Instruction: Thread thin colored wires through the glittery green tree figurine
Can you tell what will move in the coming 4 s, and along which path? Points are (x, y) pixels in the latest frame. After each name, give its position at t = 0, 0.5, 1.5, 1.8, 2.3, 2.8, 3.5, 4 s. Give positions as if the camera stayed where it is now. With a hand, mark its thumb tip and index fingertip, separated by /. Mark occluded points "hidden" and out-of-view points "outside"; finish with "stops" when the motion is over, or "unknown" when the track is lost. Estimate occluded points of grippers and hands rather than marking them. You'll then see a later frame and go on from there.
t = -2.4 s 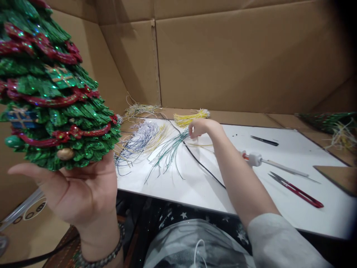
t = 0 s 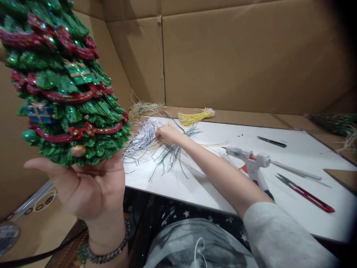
pale yellow and white LED wire: hidden hidden hidden hidden (149, 139) (181, 83) (156, 146) hidden
left hand: (23, 144)/(40, 121) (16, 145)/(29, 112) (23, 147)/(35, 114) (19, 146)/(29, 116) (17, 147)/(30, 119) (14, 147)/(50, 118) (12, 150)/(40, 117) (17, 148)/(32, 111)
right hand: (156, 141)/(155, 135) (154, 133)/(153, 127) (154, 152)/(152, 147) (152, 153)/(151, 148) (151, 138)/(151, 139) (181, 69)/(183, 73) (163, 145)/(157, 147) unknown

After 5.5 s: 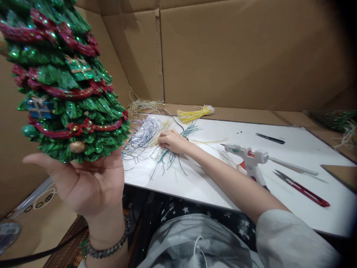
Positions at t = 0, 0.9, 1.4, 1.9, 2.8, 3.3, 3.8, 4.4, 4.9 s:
glittery green tree figurine: (64, 86) (108, 89) (188, 109) (198, 121) (200, 126) (203, 126) (205, 130) (205, 128) (223, 130)
yellow and white LED wire: hidden (222, 103) (342, 184) (291, 195) (276, 200) (264, 208) (270, 204) (284, 193) (295, 140)
left hand: (15, 148)/(20, 113) (72, 133)/(99, 120) (169, 148)/(172, 139) (185, 151)/(184, 139) (188, 155)/(188, 145) (194, 160)/(188, 144) (198, 166)/(190, 150) (191, 157)/(191, 146) (202, 158)/(197, 153)
right hand: (158, 147)/(159, 144) (217, 98)/(221, 100) outside/(354, 189) (212, 168)/(213, 166) (229, 164)/(218, 160) (219, 165)/(208, 161) (214, 168)/(223, 168) (210, 179)/(221, 133) (212, 164)/(219, 134)

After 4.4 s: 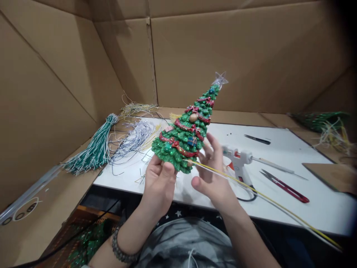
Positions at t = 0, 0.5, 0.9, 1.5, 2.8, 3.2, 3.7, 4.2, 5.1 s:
glittery green tree figurine: (187, 132) (206, 133) (232, 131) (208, 137) (192, 141) (192, 144) (193, 146) (191, 144) (189, 145)
yellow and white LED wire: (254, 191) (266, 142) (186, 159) (182, 190) (185, 170) (193, 166) (193, 167) (191, 165) (193, 168)
left hand: (173, 160)/(176, 149) (187, 161)/(183, 156) (164, 165)/(165, 165) (178, 161)/(181, 161) (179, 158)/(182, 158) (179, 160)/(184, 162) (181, 163)/(186, 164) (181, 161)/(185, 159) (183, 165)/(185, 164)
right hand: (191, 181)/(205, 136) (195, 166)/(205, 137) (223, 162)/(226, 136) (199, 172)/(206, 137) (188, 169)/(188, 168) (199, 164)/(199, 167) (196, 162)/(197, 167) (195, 160)/(198, 158) (196, 163)/(197, 169)

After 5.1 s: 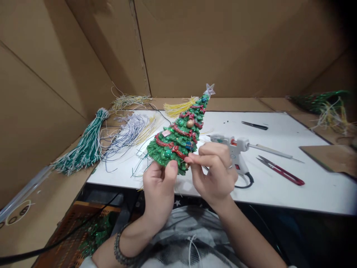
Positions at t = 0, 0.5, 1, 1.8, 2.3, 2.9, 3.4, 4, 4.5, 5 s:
white hot glue gun: (235, 149) (235, 149) (235, 149) (248, 180) (230, 202) (232, 203) (235, 204) (238, 205) (241, 169) (243, 151)
left hand: (174, 157)/(177, 157) (174, 157)/(174, 160) (171, 149)/(174, 148) (166, 145)/(173, 147) (169, 145)/(173, 147) (169, 146)/(173, 153) (170, 145)/(174, 151) (170, 147)/(174, 152) (171, 148)/(173, 146) (171, 147)/(174, 147)

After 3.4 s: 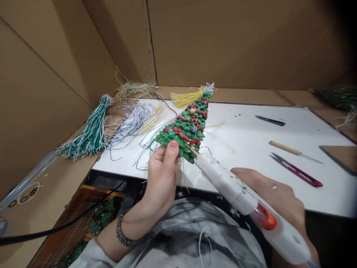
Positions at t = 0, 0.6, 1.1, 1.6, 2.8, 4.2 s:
glittery green tree figurine: (187, 127) (187, 127) (187, 128) (189, 128) (201, 133) (214, 143)
white hot glue gun: (250, 203) (254, 205) (256, 166) (257, 147) stops
left hand: (180, 136)/(183, 142) (180, 137)/(183, 143) (181, 138)/(183, 138) (181, 137)/(184, 138) (188, 141)/(194, 148) (208, 165)/(204, 175)

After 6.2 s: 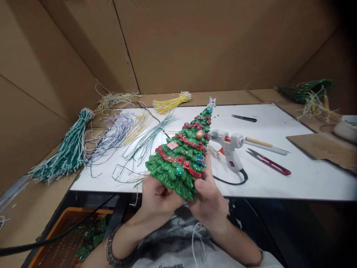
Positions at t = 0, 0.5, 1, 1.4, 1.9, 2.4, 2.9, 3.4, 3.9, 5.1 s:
glittery green tree figurine: (185, 154) (184, 155) (184, 154) (193, 151) (195, 152) (191, 155) (192, 158) (204, 155) (209, 153) (192, 129)
left hand: (184, 183)/(170, 200) (184, 184)/(172, 197) (184, 180)/(174, 197) (188, 183)/(190, 178) (190, 182)/(189, 189) (190, 186)/(192, 188) (180, 195)/(192, 183) (182, 197)/(193, 180) (186, 194)/(191, 188) (159, 155)/(166, 165)
right hand: (194, 177)/(195, 140) (195, 181)/(196, 141) (191, 177)/(190, 143) (201, 175)/(202, 140) (206, 178)/(203, 137) (192, 183)/(198, 141) (194, 191)/(198, 143) (192, 187)/(200, 146) (191, 179)/(206, 143) (198, 177)/(194, 131)

